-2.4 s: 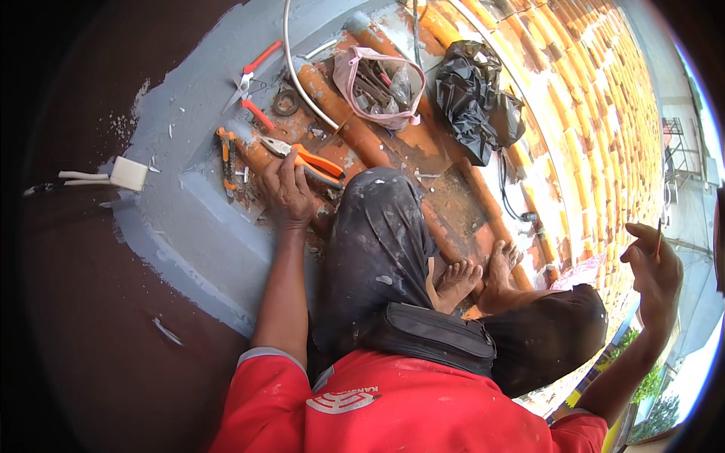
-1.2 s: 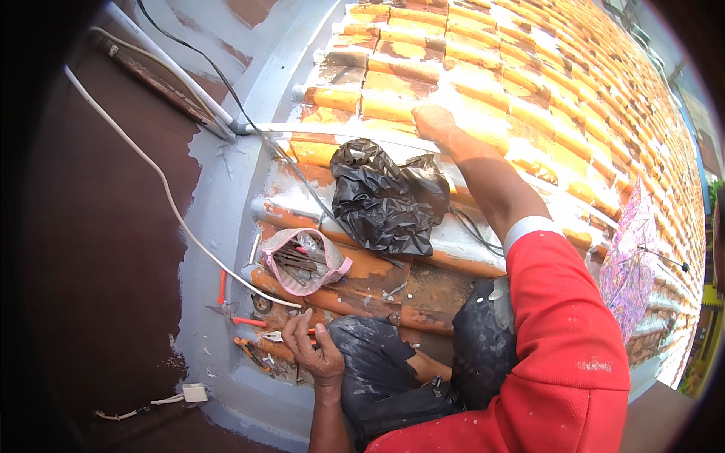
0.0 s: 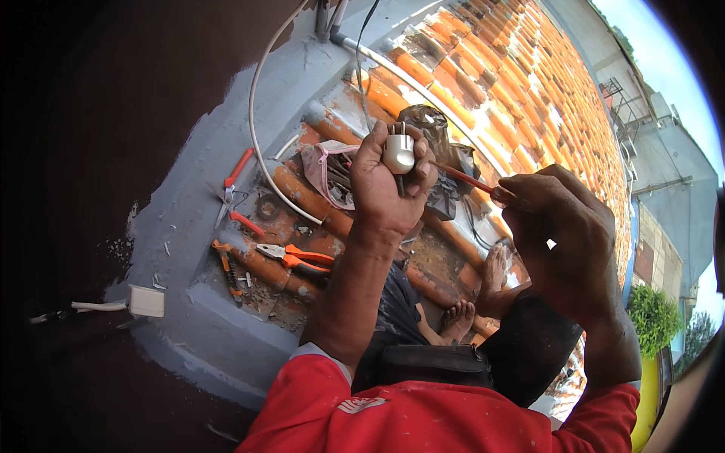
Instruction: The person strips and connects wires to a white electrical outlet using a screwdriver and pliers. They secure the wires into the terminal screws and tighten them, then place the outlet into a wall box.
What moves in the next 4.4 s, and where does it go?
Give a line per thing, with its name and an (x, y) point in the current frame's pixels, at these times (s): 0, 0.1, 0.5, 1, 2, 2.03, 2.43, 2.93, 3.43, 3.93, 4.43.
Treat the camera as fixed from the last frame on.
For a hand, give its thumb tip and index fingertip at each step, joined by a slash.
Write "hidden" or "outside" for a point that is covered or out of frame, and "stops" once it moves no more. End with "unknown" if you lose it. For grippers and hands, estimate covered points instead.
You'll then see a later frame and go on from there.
red-orange screwdriver: (467, 179) (470, 180) (513, 174) (515, 203) (501, 204) (500, 206) (477, 201) (408, 207) (377, 196) stops
white two-pin plug body: (399, 143) (411, 143) (458, 146) (464, 172) (470, 178) (469, 179) (455, 177) (381, 195) (352, 193) stops
white rounded plug cover: (399, 159) (411, 159) (462, 156) (467, 183) (470, 188) (470, 189) (455, 185) (385, 201) (357, 199) stops
left hand: (372, 121)/(409, 129) (386, 121)/(422, 127) (429, 119)/(471, 129) (442, 140)/(478, 158) (449, 150)/(475, 165) (449, 150)/(475, 165) (434, 153)/(459, 165) (353, 178)/(382, 182) (318, 178)/(351, 179) stops
right hand: (516, 210)/(512, 192) (516, 210)/(511, 193) (540, 197)/(538, 182) (539, 222)/(541, 212) (523, 228)/(528, 225) (521, 229)/(527, 226) (490, 212)/(498, 227) (434, 213)/(440, 210) (403, 195)/(400, 191) (398, 195)/(394, 186) (396, 195)/(395, 185)

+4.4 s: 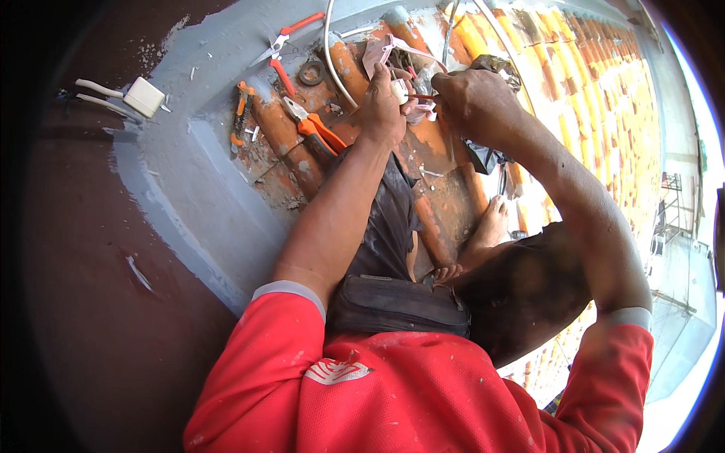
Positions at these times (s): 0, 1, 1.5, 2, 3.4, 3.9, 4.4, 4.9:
red-orange screwdriver: (426, 96) (430, 98) (431, 95) (431, 96) (416, 93) (382, 95) (302, 103) (304, 103)
white two-pin plug body: (399, 88) (399, 89) (401, 89) (402, 90) (432, 85) (396, 84) (324, 105) (270, 128)
left hand: (376, 62)/(406, 75) (372, 64)/(403, 75) (375, 66)/(408, 76) (376, 64)/(410, 76) (415, 70)/(441, 75) (372, 66)/(401, 67) (281, 85)/(308, 88) (248, 112)/(272, 105)
right hand: (447, 106)/(450, 96) (454, 100)/(455, 94) (441, 98)/(451, 87) (455, 105)/(459, 93) (444, 102)/(449, 91) (408, 95)/(403, 88) (311, 112)/(309, 104) (307, 105)/(318, 101)

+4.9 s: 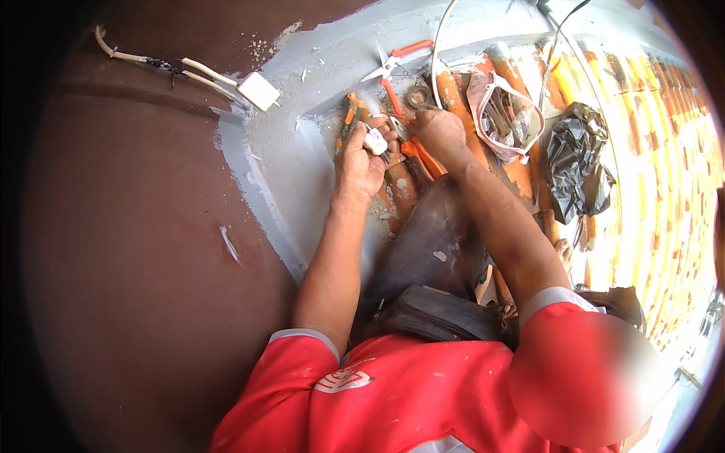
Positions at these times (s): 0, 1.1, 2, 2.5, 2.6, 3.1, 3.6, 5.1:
red-orange screwdriver: (408, 122) (383, 139) (361, 94) (306, 143) (306, 143) (307, 137) (271, 139) (493, 152)
white two-pin plug body: (375, 142) (333, 117) (298, 120) (262, 124) (262, 124) (260, 123) (247, 124) (442, 125)
white rounded plug cover: hidden (394, 131) hidden hidden hidden hidden hidden (453, 163)
left hand: (356, 122)/(379, 120) (312, 103)/(330, 96) (256, 101)/(298, 99) (204, 110)/(259, 99) (203, 111)/(258, 99) (200, 111)/(255, 98) (193, 118)/(246, 105) (409, 84)/(451, 104)
right hand: (411, 125)/(421, 123) (395, 147)/(405, 138) (398, 105)/(393, 92) (358, 147)/(355, 135) (357, 148)/(354, 138) (361, 147)/(356, 136) (328, 160)/(312, 145) (522, 138)/(522, 144)

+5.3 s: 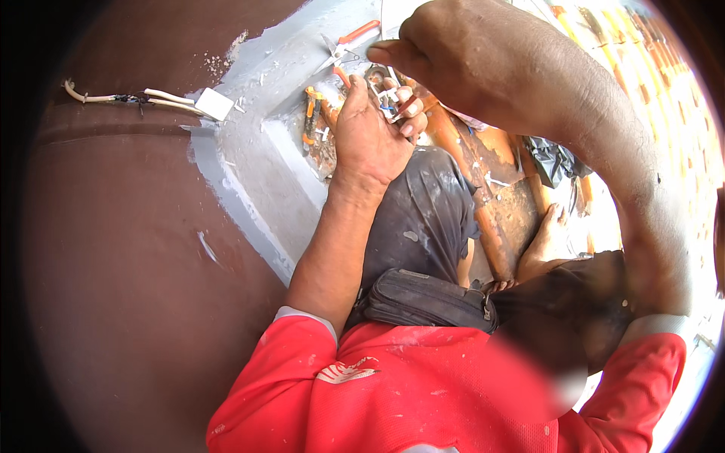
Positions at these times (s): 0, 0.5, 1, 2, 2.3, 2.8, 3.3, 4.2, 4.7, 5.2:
red-orange screwdriver: (406, 105) (384, 105) (389, 94) (384, 100) (383, 101) (388, 106) (397, 106) (401, 100) stops
white two-pin plug body: (387, 104) (379, 106) (377, 105) (368, 107) (358, 108) (346, 109) (357, 106) (359, 101) (368, 97) (376, 99)
left hand: (350, 70)/(385, 79) (343, 76)/(376, 77) (340, 73)/(375, 81) (329, 79)/(363, 88) (318, 82)/(354, 89) (308, 83)/(344, 90) (317, 80)/(353, 87) (320, 76)/(353, 80) (331, 68)/(367, 77) (342, 70)/(371, 70)
right hand: (430, 77)/(451, 84) (385, 78)/(397, 64) (412, 75)/(426, 67) (418, 73)/(430, 72) (425, 78)/(437, 77) (430, 110)/(426, 93) (442, 106)/(436, 91) (432, 91)/(433, 78) (442, 89)/(430, 75) (414, 103)/(422, 92)

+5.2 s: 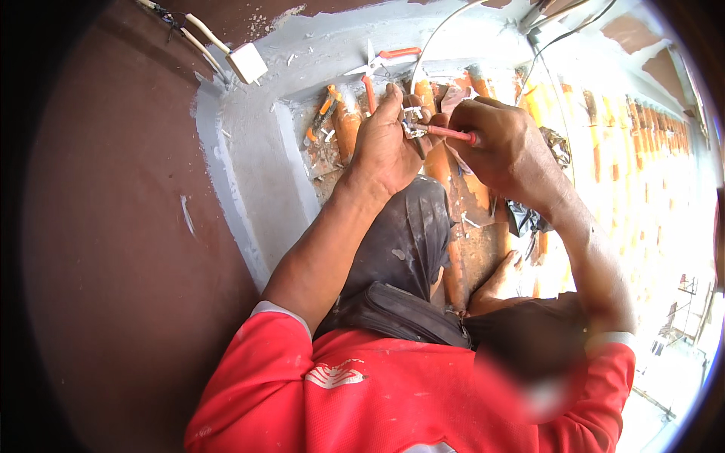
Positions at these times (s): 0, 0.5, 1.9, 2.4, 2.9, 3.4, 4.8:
red-orange screwdriver: (446, 133) (419, 156) (424, 144) (434, 149) (435, 151) (440, 137) (329, 116)
white two-pin plug body: (412, 122) (428, 127) (375, 134) (392, 144) (400, 141) (416, 142) (320, 146)
left hand: (391, 84)/(419, 96) (411, 89)/(440, 99) (375, 82)/(387, 118) (395, 93)/(400, 123) (406, 94)/(408, 124) (419, 97)/(424, 121) (321, 112)/(332, 124)
right hand: (454, 140)/(463, 134) (444, 145)/(443, 135) (462, 149)/(451, 138) (454, 151)/(466, 137) (471, 156)/(476, 147) (448, 151)/(458, 143) (331, 146)/(330, 143)

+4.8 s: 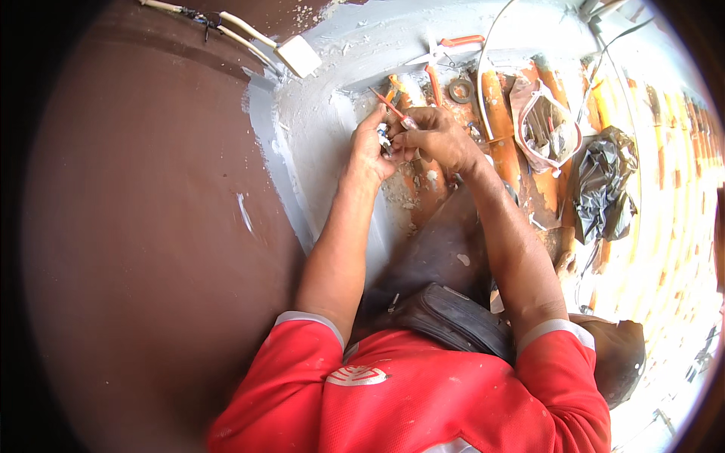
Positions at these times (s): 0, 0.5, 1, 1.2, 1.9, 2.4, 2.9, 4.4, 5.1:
red-orange screwdriver: (393, 109) (455, 103) (471, 94) (422, 103) (413, 105) (406, 126) (407, 124) (401, 132) (402, 135)
white two-pin plug body: (384, 139) (386, 139) (409, 134) (413, 121) (395, 120) (373, 120) (373, 118) (373, 121) (375, 124)
left hand: (383, 103)/(396, 116) (378, 102)/(390, 125) (388, 99)/(411, 121) (387, 88)/(413, 108) (367, 92)/(394, 109) (359, 87)/(380, 107) (358, 83)/(380, 105) (365, 85)/(381, 111) (368, 88)/(384, 114)
right hand: (396, 141)/(395, 137) (464, 114)/(464, 108) (461, 110)/(468, 115) (425, 122)/(434, 133) (418, 134)/(420, 140) (425, 130)/(426, 126) (428, 129)/(431, 127) (422, 142)/(426, 129) (416, 149)/(424, 137)

